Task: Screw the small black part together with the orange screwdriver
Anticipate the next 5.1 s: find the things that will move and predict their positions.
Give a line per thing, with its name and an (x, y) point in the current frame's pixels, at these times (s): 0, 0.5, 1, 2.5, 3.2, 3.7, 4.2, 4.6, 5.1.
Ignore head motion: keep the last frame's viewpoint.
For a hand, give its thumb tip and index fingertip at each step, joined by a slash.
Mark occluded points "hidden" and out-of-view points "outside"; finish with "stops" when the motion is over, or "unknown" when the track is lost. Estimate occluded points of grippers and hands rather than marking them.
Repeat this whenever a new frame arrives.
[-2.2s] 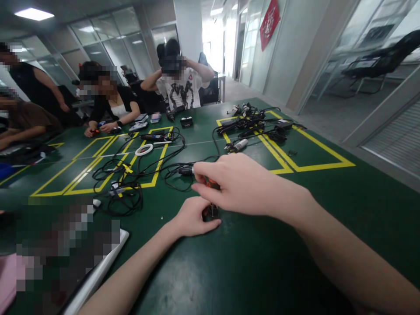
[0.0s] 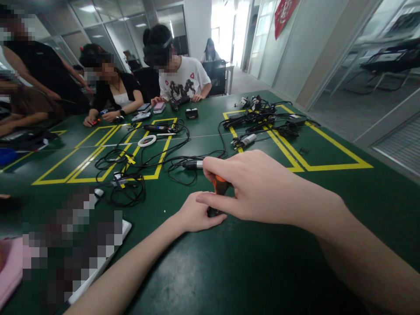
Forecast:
right hand: (205, 192)/(219, 188) (207, 194)/(222, 189) (217, 187)/(214, 181) (208, 194)/(217, 210) (217, 182)/(217, 178) (208, 164)/(212, 180) (203, 168)/(212, 187) (201, 155)/(223, 190) (199, 158)/(215, 189)

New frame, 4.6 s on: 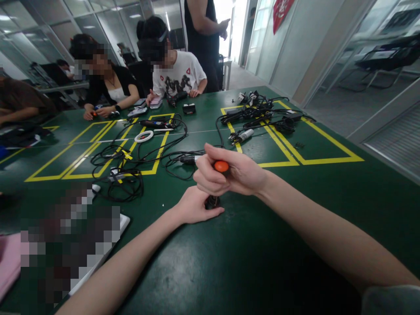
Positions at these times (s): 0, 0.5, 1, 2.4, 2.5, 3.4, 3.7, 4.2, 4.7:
orange and black screwdriver: (220, 173) (216, 171) (217, 170) (212, 164) stops
small black part: (212, 202) (213, 201) (212, 199) (208, 192) stops
left hand: (223, 210)/(218, 198) (222, 210)/(217, 200) (223, 207)/(216, 198) (220, 203)/(214, 192) stops
right hand: (200, 145)/(222, 180) (198, 149)/(214, 179) (201, 149)/(213, 174) (199, 144)/(207, 157) (199, 143)/(207, 162) (201, 139)/(204, 166) (201, 141)/(204, 163) (202, 147)/(207, 165) (202, 149)/(205, 162)

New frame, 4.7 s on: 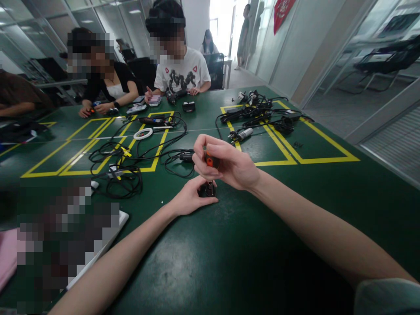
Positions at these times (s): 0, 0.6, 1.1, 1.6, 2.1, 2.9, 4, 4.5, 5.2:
left hand: (219, 201)/(214, 189) (219, 203)/(215, 190) (207, 199)/(215, 190) (206, 198)/(211, 189) (213, 204)/(207, 190) (215, 201)/(212, 189) stops
right hand: (203, 144)/(205, 158) (200, 141)/(205, 156) (204, 140)/(204, 162) (202, 132)/(206, 167) (199, 134)/(204, 164) (202, 135)/(201, 156) (200, 141)/(207, 164) (201, 134)/(213, 164) (209, 136)/(210, 156)

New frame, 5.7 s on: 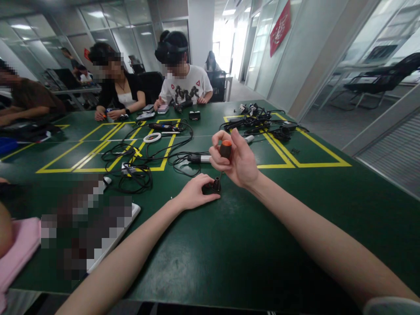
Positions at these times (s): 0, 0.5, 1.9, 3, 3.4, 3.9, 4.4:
orange and black screwdriver: (225, 152) (230, 156) (233, 163) (230, 157) (228, 158) (229, 161) (232, 159)
right hand: (224, 128)/(217, 149) (217, 150)/(217, 148) (224, 166)/(224, 164) (223, 160)/(221, 155) (221, 162)/(217, 156) (217, 155)/(225, 158) (215, 149)/(231, 159)

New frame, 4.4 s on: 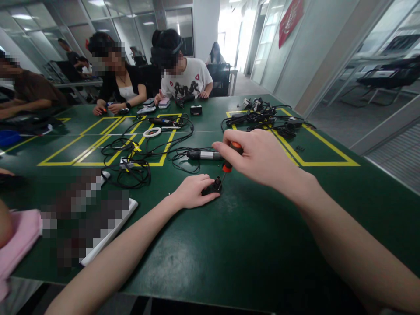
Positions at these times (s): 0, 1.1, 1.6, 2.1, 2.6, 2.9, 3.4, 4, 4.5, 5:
right hand: (213, 146)/(231, 156) (217, 147)/(224, 152) (212, 148)/(223, 155) (216, 148)/(221, 153) (220, 152)/(219, 150) (213, 149)/(219, 152) (216, 147)/(218, 150) (216, 148)/(217, 149) (212, 150)/(215, 153) (211, 152)/(214, 152)

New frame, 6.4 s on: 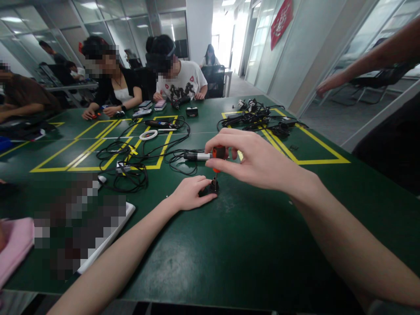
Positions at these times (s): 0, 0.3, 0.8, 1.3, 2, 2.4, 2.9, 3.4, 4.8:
right hand: (208, 161)/(205, 159) (216, 152)/(200, 146) (211, 147)/(207, 149) (216, 141)/(216, 144) (219, 143)/(222, 154) (217, 133)/(220, 149) (218, 120)/(219, 153) (214, 135)/(218, 159) (211, 143)/(217, 156)

